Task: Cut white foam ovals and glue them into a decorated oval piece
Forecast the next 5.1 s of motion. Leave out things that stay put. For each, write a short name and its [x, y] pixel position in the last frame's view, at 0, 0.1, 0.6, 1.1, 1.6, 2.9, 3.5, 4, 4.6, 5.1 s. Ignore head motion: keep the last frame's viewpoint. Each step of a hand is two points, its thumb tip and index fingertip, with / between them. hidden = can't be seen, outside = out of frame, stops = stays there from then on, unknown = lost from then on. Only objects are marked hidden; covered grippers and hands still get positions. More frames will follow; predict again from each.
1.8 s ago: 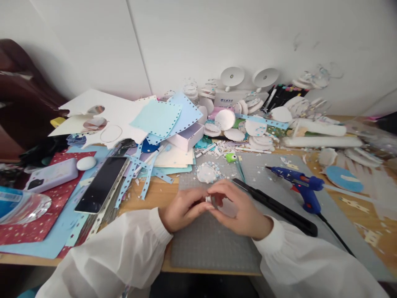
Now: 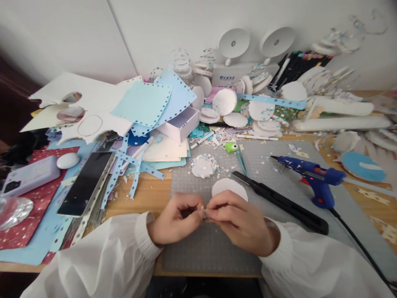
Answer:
small white foam piece: [205, 214] [203, 213] [203, 211] [201, 238] [222, 237] hidden hidden hidden [212, 180] [212, 180]
plain white foam oval: [230, 194] [230, 194] [230, 194] [230, 194] [230, 194] [212, 200] [200, 205] [204, 203] [205, 207] [202, 205]
foam oval decorated with blue and white bits: [203, 166] [203, 166] [203, 166] [203, 166] [203, 166] [183, 172] [173, 178] [165, 184] stops
blue hot glue gun: [315, 173] [315, 173] [315, 173] [315, 173] [315, 173] [315, 173] [315, 173] [315, 173] [360, 172] [286, 170]
left hand: [208, 212]/[196, 222] [207, 211]/[195, 223] [207, 212]/[195, 223] [204, 244]/[185, 262] [142, 234]/[147, 223] [186, 185]/[186, 155] [181, 218]/[184, 196] [203, 205]/[213, 202] [210, 217]/[204, 201] [200, 190]/[219, 187]
right hand: [212, 215]/[210, 224] [211, 216]/[209, 226] [212, 220]/[203, 225] [210, 259]/[208, 273] [233, 258]/[229, 250] [236, 224]/[227, 222] [209, 211]/[204, 204] [330, 206]/[350, 199] [329, 189]/[350, 196] [269, 172]/[281, 184]

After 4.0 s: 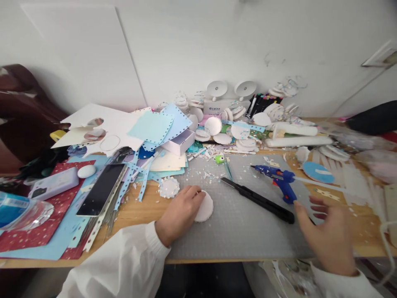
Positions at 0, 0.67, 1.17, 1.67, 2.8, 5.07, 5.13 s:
plain white foam oval: [201, 206] [202, 209] [199, 205] [201, 213] stops
blue hot glue gun: [278, 175] [304, 172] [254, 171] hidden [248, 198] [251, 203] [254, 202]
left hand: [200, 201]/[207, 199] [205, 210]/[200, 198] [197, 186]/[210, 185] [193, 179]/[213, 192] [196, 181]/[216, 197] stops
right hand: [291, 199]/[306, 194] [288, 185]/[302, 190] [243, 172]/[251, 180] unknown

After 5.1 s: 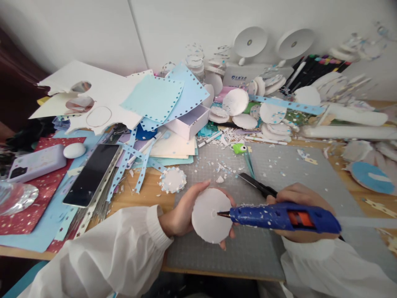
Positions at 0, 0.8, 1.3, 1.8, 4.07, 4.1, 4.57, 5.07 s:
blue hot glue gun: [293, 219] [280, 216] [283, 217] [281, 219] [350, 232] [374, 232] [362, 185] [358, 182]
right hand: [264, 211]/[270, 205] [260, 202]/[277, 209] [263, 198]/[278, 210] [261, 206]/[270, 200] [299, 202]/[326, 218] [299, 202]/[326, 218] [341, 190]/[353, 193] [311, 216]/[312, 211]

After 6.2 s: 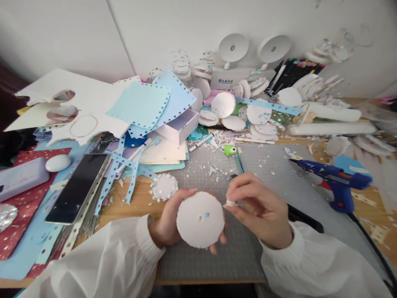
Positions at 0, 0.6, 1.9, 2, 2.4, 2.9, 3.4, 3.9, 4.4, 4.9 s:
small white foam piece: [231, 203] [221, 193] [210, 203] [211, 202] [211, 204] [211, 204] [210, 207] stops
plain white foam oval: [200, 219] [201, 207] [204, 213] stops
left hand: [196, 188]/[221, 206] [192, 182]/[218, 197] [193, 187]/[223, 196] [192, 187]/[223, 196] [193, 186]/[224, 196] [192, 186]/[222, 196] [192, 184]/[224, 195] [192, 184]/[222, 197] [194, 184]/[226, 202] [194, 180]/[224, 204]
right hand: [228, 205]/[229, 201] [222, 195]/[219, 191] [220, 203]/[216, 207] [221, 204]/[217, 207] [222, 207]/[217, 211] [225, 208]/[215, 216] [224, 209]/[219, 221] [220, 211]/[219, 224] [220, 211]/[219, 227] [218, 212]/[216, 221]

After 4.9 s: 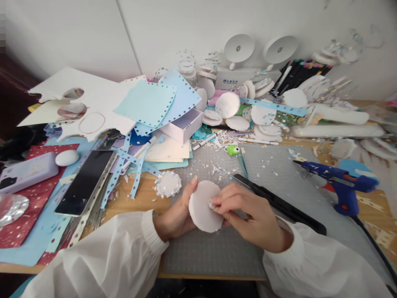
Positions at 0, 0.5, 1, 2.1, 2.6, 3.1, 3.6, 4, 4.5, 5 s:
small white foam piece: [212, 204] [207, 198] [212, 202] [207, 207] [207, 209] [207, 212] [207, 209] [218, 203] [218, 205] [215, 203]
plain white foam oval: [206, 206] [203, 201] [202, 202] [202, 216] [202, 219] [200, 218] [201, 213] [214, 205] [212, 199] [213, 204]
left hand: [197, 177]/[226, 201] [189, 170]/[224, 193] [211, 221]/[201, 178] [226, 249]/[197, 201] [229, 257]/[197, 203] [223, 257]/[199, 203] [191, 187]/[218, 191] [197, 187]/[212, 170] [214, 205]/[208, 189] [214, 207]/[212, 182]
right hand: [221, 208]/[219, 216] [235, 200]/[230, 198] [219, 206]/[218, 202] [215, 210]/[208, 207] [213, 210]/[209, 208] [213, 219]/[208, 217] [224, 208]/[227, 205] [222, 195]/[220, 192] [222, 200]/[217, 198] [217, 199]/[209, 191]

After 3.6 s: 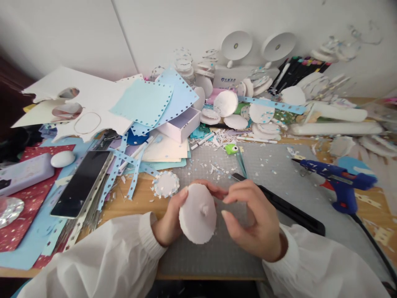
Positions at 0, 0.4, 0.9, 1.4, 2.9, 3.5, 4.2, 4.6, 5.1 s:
small white foam piece: [204, 209] [215, 204] [216, 205] [213, 203] [210, 213] [217, 212] [217, 212] [214, 211] [213, 207]
plain white foam oval: [198, 214] [212, 205] [210, 199] [211, 205] [211, 211] [223, 206] [224, 208] [222, 208] [220, 206]
left hand: [187, 188]/[216, 191] [194, 187]/[210, 170] [212, 205]/[206, 189] [211, 207]/[210, 182] [204, 208]/[211, 186] [203, 213]/[204, 201] [207, 215]/[212, 212] [204, 216]/[210, 214] [203, 213]/[210, 212]
right hand: [222, 208]/[224, 205] [220, 195]/[218, 192] [220, 200]/[215, 198] [214, 199]/[207, 191] [210, 212]/[209, 199] [219, 216]/[221, 200] [219, 213]/[215, 213] [216, 216]/[211, 216] [212, 215]/[221, 221]

